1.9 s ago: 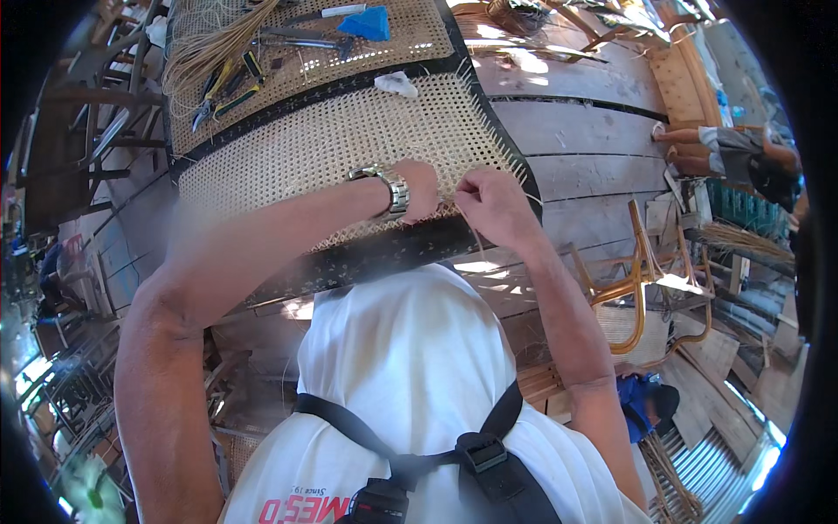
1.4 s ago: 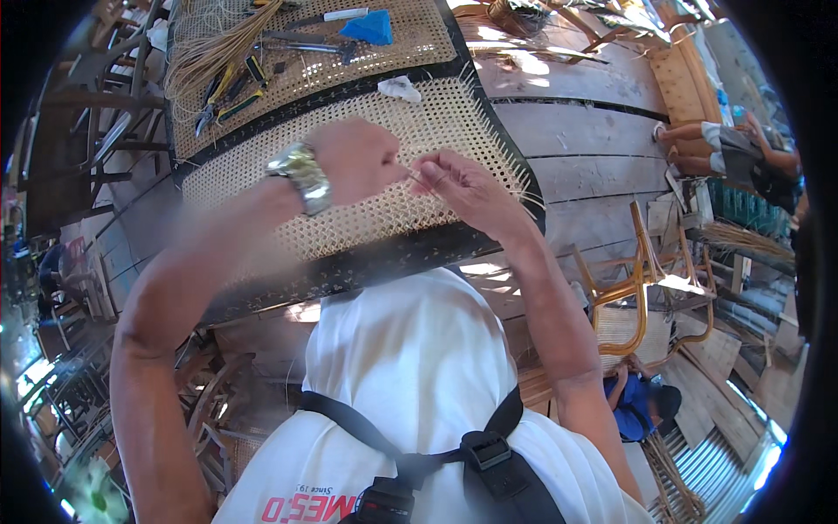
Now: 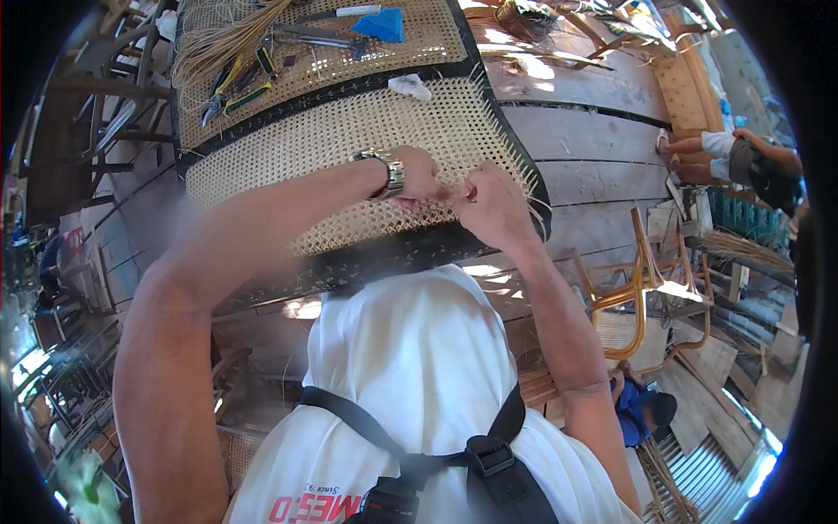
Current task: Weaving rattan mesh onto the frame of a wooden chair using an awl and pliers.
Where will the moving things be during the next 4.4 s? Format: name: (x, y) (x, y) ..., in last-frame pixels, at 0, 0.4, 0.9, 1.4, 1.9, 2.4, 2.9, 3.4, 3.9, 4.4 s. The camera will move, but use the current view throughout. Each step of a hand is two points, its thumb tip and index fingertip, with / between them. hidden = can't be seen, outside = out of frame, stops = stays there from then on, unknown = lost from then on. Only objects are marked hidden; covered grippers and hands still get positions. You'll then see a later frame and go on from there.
flat metal weaving tool: (435, 199) (425, 189) (412, 176) (400, 190) (417, 196) (411, 187) (405, 179) (405, 186) (407, 202) (409, 197)
thin rattan strand: (456, 196) (411, 145) (459, 185) (457, 193) (443, 190) (418, 182) (473, 200) (455, 197) (442, 192) (443, 193)
left hand: (453, 195)/(417, 196) (363, 105)/(332, 120) (410, 174)/(397, 175) (421, 188)/(403, 189) (433, 189)/(417, 207) (319, 110)/(299, 115) (400, 177)/(390, 186) (422, 184)/(413, 190) (420, 192)/(410, 205) (425, 190)/(410, 201)
right hand: (464, 198)/(468, 196) (468, 169)/(473, 139) (442, 165)/(446, 169) (453, 184)/(472, 182) (446, 187)/(457, 183) (450, 192)/(456, 190) (451, 179)/(458, 184) (459, 186)/(468, 185) (442, 188)/(456, 185) (452, 190)/(456, 187)

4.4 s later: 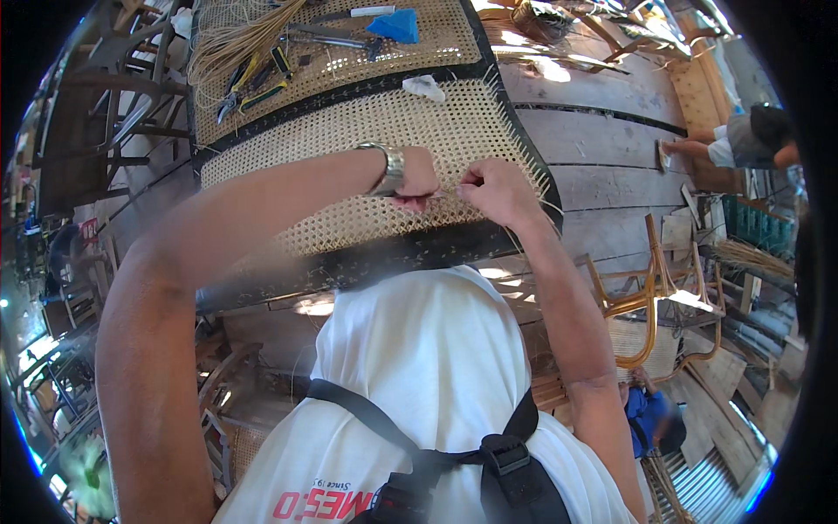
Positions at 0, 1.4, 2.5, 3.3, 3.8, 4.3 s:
flat metal weaving tool: (422, 198) hidden hidden (417, 163) (413, 161) hidden
thin rattan strand: (456, 195) (495, 218) (457, 196) (489, 218) (479, 212) hidden
left hand: (438, 191)/(422, 202) (421, 168)/(393, 160) (382, 148)/(370, 146) (429, 185)/(410, 168) (435, 182)/(406, 176) (265, 114)/(248, 115)
right hand: (464, 192)/(469, 189) (521, 221)/(529, 230) (486, 214)/(490, 205) (501, 231)/(505, 247) (505, 220)/(515, 237) (595, 267)/(593, 267)

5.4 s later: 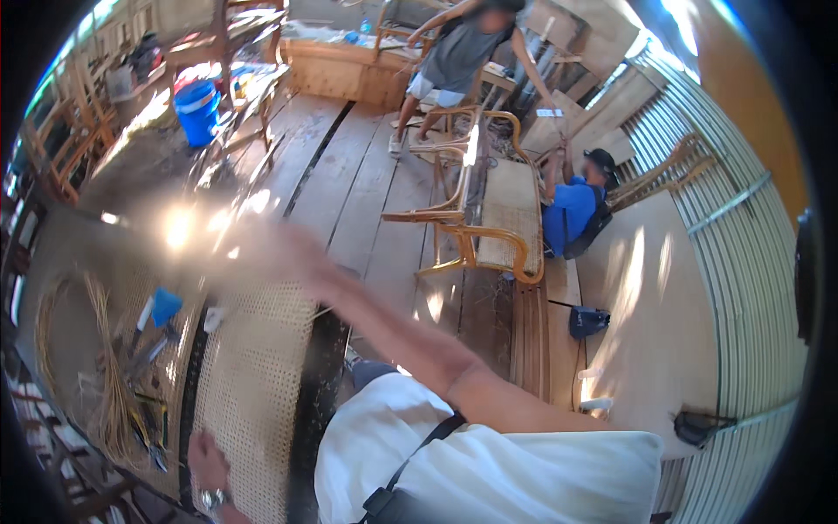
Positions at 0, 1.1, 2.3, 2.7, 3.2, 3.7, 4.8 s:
flat metal weaving tool: hidden (278, 383) (268, 389) (268, 365) (279, 375) (282, 380) (270, 388)
left hand: (206, 433)/(211, 436) (276, 370)/(283, 380) (271, 370)/(275, 382) (283, 354)/(279, 362) (287, 353)/(289, 364) (287, 355)/(290, 365) (269, 364)/(274, 376)
right hand: (260, 251)/(260, 245) (288, 324)/(292, 317) (286, 325)/(290, 325) (290, 324)/(293, 322) (289, 326)/(293, 322) (293, 328)/(296, 325) (281, 338)/(290, 328)

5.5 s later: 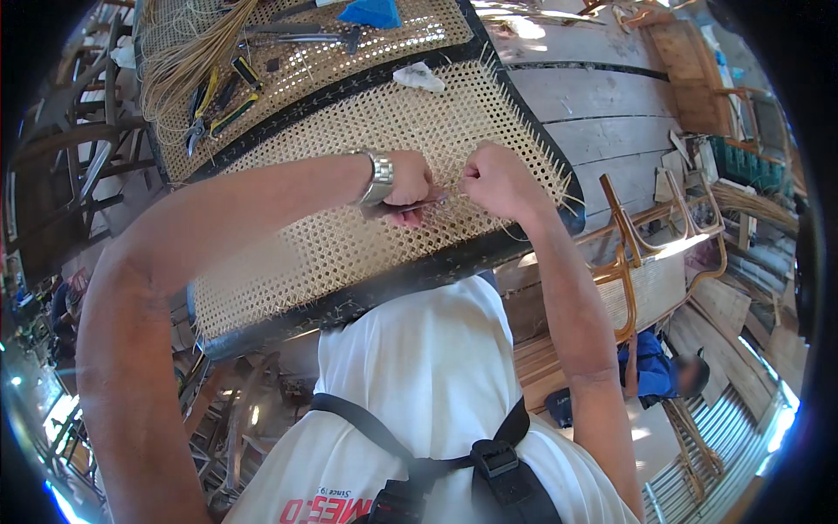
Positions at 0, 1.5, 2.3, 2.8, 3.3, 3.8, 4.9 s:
flat metal weaving tool: (409, 207) (325, 130) (427, 166) (220, 112) hidden hidden (408, 133)
thin rattan strand: (461, 195) (410, 180) (453, 189) (386, 172) (410, 172) (579, 205) (539, 185)
left hand: (444, 193)/(424, 206) (346, 145)/(305, 144) (437, 181)/(407, 176) (241, 127)/(224, 121) (267, 219)/(255, 215) (281, 235)/(265, 221) (444, 161)/(397, 133)
right hand: (467, 184)/(477, 183) (469, 202)/(482, 206) (477, 199)/(479, 199) (466, 201)/(465, 183) (467, 187)/(475, 182) (632, 206)/(635, 207) (694, 179)/(683, 169)

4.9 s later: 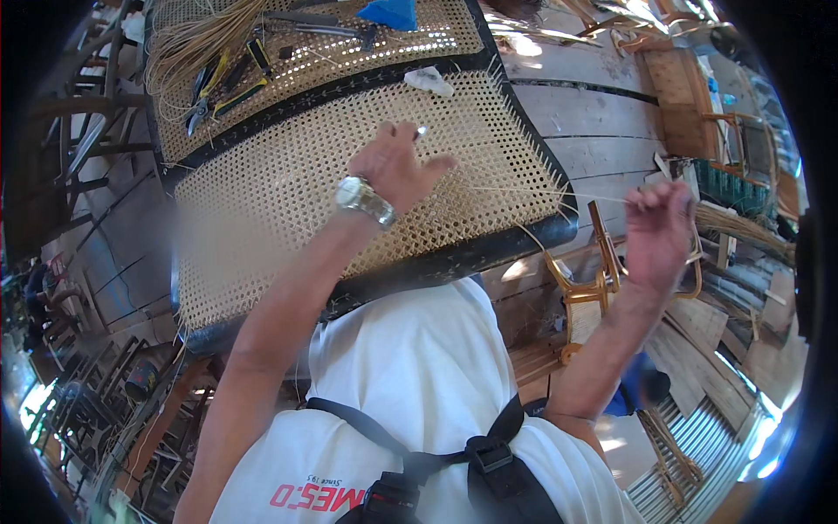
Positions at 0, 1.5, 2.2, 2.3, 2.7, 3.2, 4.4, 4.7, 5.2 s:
flat metal weaving tool: (419, 132) hidden (402, 161) (413, 179) (415, 183) (418, 187) (398, 162) (420, 164) (416, 160)
thin rattan strand: (543, 193) (473, 186) (456, 181) (447, 180) (460, 183) (443, 184) (439, 187) (434, 179) (400, 154)
left hand: (452, 163)/(407, 132) (431, 192)/(416, 188) (397, 160)/(380, 169) (405, 172)/(394, 177) (408, 172)/(400, 172) (418, 180)/(396, 191) (417, 198)/(387, 181) (431, 186)/(413, 183) (339, 124)/(341, 132)
right hand: (687, 194)/(678, 185) (464, 182)/(469, 181) (452, 168)/(464, 168) (450, 173)/(462, 174) (464, 171)/(472, 175) (443, 180)/(455, 179) (459, 175)/(460, 176) (450, 183)/(452, 181) (452, 185)/(458, 175)

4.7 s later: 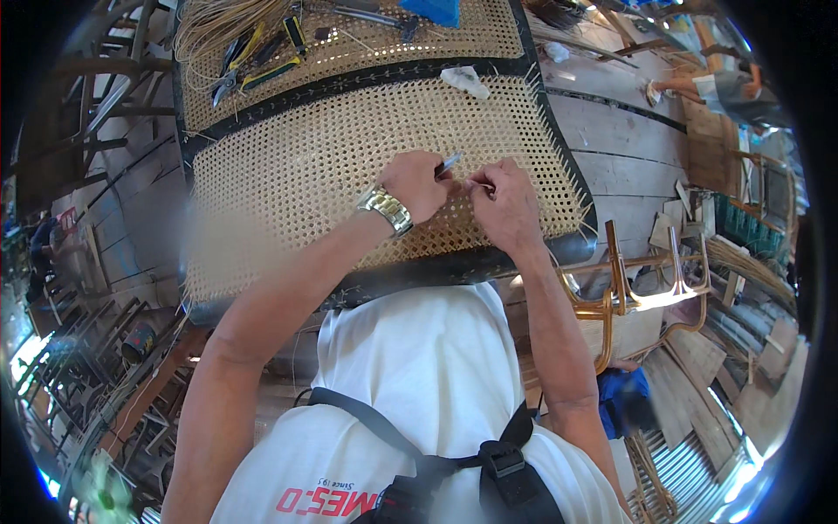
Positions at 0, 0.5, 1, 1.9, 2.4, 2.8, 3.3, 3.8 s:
flat metal weaving tool: (446, 164) (444, 160) (441, 155) (435, 170) (359, 122) (321, 112) (294, 221) (299, 214)
thin rattan strand: (465, 185) (432, 155) (482, 189) (471, 171) (438, 152) (418, 132) stops
small white cloth: (465, 81) (465, 81) (465, 81) (465, 81) (465, 81) (446, 66) (492, 197) (495, 199)
left hand: (455, 187)/(438, 182) (370, 113)/(371, 121) (445, 173)/(421, 164) (436, 181)/(426, 162) (377, 139)/(350, 130) (339, 126)/(316, 108) (313, 211)/(289, 204) (315, 204)/(292, 201)
right hand: (475, 187)/(477, 185) (476, 189)/(484, 180) (486, 185)/(499, 197) (482, 195)/(485, 192) (487, 181)/(492, 172) (451, 80)/(452, 61) (507, 206)/(490, 204) (513, 207)/(485, 204)

